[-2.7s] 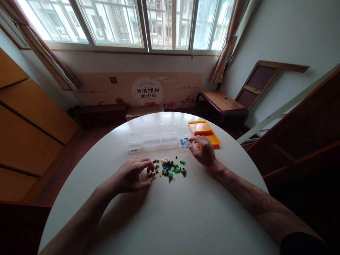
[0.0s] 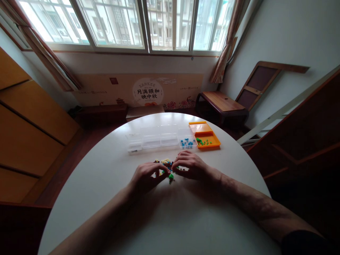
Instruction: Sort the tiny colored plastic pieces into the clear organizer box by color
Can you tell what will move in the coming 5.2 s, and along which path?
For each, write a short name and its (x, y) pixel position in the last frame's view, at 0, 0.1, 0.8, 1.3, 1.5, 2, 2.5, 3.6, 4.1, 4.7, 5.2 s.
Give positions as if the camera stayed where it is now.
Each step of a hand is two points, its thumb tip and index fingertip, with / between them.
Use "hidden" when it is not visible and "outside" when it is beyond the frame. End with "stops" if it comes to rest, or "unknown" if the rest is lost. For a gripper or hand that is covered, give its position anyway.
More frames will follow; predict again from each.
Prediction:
tiny blue plastic piece: (172, 171) (176, 161) (191, 142) hidden hidden hidden hidden hidden hidden hidden hidden
tiny blue plastic piece: hidden hidden hidden (158, 167) (161, 165) (172, 167) (173, 167) (190, 143) hidden hidden hidden
left hand: (169, 174)/(167, 174) (167, 172)/(164, 172) (157, 174)/(155, 177) (157, 169)/(156, 170) (160, 167)/(159, 167) (169, 171)/(169, 171) (170, 172)/(170, 171) (154, 169)/(159, 169) (155, 169)/(158, 169) (157, 170)/(158, 170) (154, 172)/(158, 172)
right hand: (174, 171)/(173, 171) (178, 162)/(177, 163) (192, 142)/(192, 142) (192, 145)/(190, 145) (185, 153)/(182, 153) (175, 171)/(174, 168) (175, 171)/(173, 169) (192, 144)/(190, 144) stops

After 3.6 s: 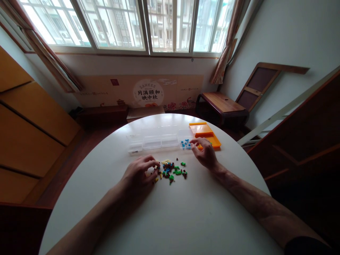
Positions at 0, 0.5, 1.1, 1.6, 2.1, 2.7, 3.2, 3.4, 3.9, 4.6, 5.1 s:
tiny blue plastic piece: hidden hidden hidden hidden hidden (168, 166) (174, 165) (186, 146) (191, 142) hidden hidden
left hand: (155, 170)/(160, 169) (156, 170)/(159, 170) (158, 171)/(159, 171) (155, 173)/(158, 172) (157, 171)/(158, 173) (165, 168)/(165, 169) (166, 167)/(167, 169) (158, 164)/(158, 165) (157, 167)/(156, 167) (157, 162)/(158, 164) (165, 164)/(165, 165)
right hand: (192, 144)/(191, 145) (192, 145)/(190, 145) (192, 145)/(190, 145) (192, 145)/(190, 146) (192, 146)/(190, 146) (173, 173)/(174, 169) (176, 167)/(175, 167) (187, 148)/(186, 149) (191, 144)/(191, 143) (191, 146)/(189, 147) (177, 165)/(176, 165)

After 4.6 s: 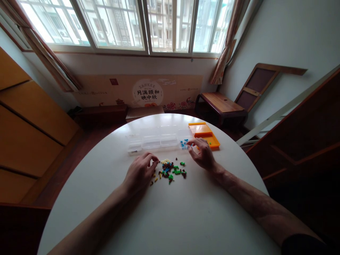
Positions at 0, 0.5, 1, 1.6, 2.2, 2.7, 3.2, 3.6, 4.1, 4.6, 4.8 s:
tiny blue plastic piece: (159, 161) (165, 163) (172, 165) (179, 156) hidden hidden hidden hidden hidden hidden hidden
left hand: (156, 162)/(157, 164) (164, 164)/(164, 165) (171, 168)/(169, 169) (161, 168)/(162, 168) (160, 173)/(162, 173) (162, 172)/(165, 173) (162, 173)/(165, 174) (161, 173)/(165, 174) (162, 175)/(166, 176) (161, 165)/(162, 167) (163, 165)/(163, 165)
right hand: (189, 146)/(188, 147) (176, 165)/(175, 165) (174, 168)/(174, 167) (181, 155)/(181, 157) (188, 147)/(187, 146) (188, 148)/(187, 147) (188, 148)/(186, 148) (188, 148)/(186, 149) (188, 148)/(186, 149) (187, 149)/(185, 150) (179, 159)/(178, 159)

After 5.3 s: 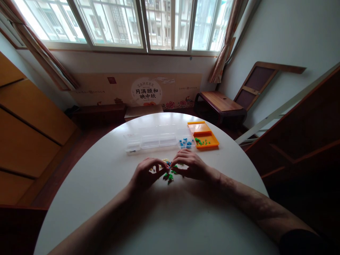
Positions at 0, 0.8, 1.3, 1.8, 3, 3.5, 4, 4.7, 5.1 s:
tiny blue plastic piece: (170, 167) (187, 144) hidden hidden hidden hidden hidden hidden hidden
tiny blue plastic piece: hidden hidden hidden hidden (169, 168) (174, 159) (188, 142) hidden hidden
left hand: (168, 169)/(166, 170) (159, 167)/(160, 166) (159, 167)/(162, 167) (159, 167)/(159, 167) (168, 170)/(167, 170) (167, 168)/(166, 166) (163, 169)/(164, 169) (165, 171)/(166, 172) (164, 170)/(167, 170)
right hand: (172, 171)/(172, 169) (187, 144)/(188, 146) (188, 144)/(189, 145) (189, 145)/(188, 147) (173, 170)/(171, 169) (176, 161)/(176, 162) (189, 143)/(189, 143) (190, 145)/(189, 146) (189, 146)/(188, 146)

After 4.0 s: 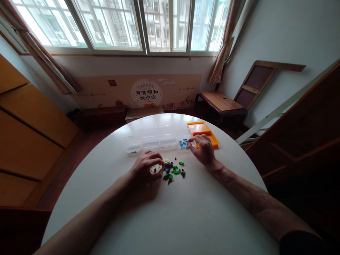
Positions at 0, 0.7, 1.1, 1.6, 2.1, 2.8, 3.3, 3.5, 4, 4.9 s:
tiny blue plastic piece: hidden hidden hidden hidden hidden (166, 160) (170, 164) (170, 164) (187, 144) hidden
left hand: (163, 168)/(164, 169) (165, 171)/(166, 171) (164, 170)/(167, 170) (163, 171)/(166, 170) (165, 169)/(165, 171) (163, 162)/(164, 162) (167, 166)/(166, 165) (167, 166)/(167, 166) (165, 167)/(167, 167) (166, 163)/(165, 163)
right hand: (188, 143)/(189, 143) (189, 145)/(188, 146) (188, 146)/(187, 146) (188, 146)/(187, 147) (188, 146)/(186, 148) (175, 163)/(174, 163) (172, 167)/(173, 164) (172, 166)/(173, 165) (187, 144)/(188, 144) (184, 149)/(182, 150)

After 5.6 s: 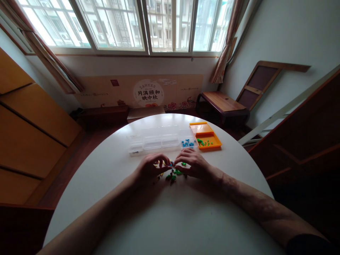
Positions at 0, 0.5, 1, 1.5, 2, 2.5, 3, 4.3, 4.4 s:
tiny blue plastic piece: (172, 164) (172, 166) (172, 165) (172, 165) (180, 155) (190, 144) hidden hidden hidden
right hand: (175, 168)/(175, 166) (175, 170)/(173, 168) (175, 171)/(173, 169) (175, 170)/(174, 169) (182, 155)/(182, 156) (191, 144)/(191, 144) (189, 148)/(188, 148) (174, 169)/(174, 167) (174, 168)/(174, 168)

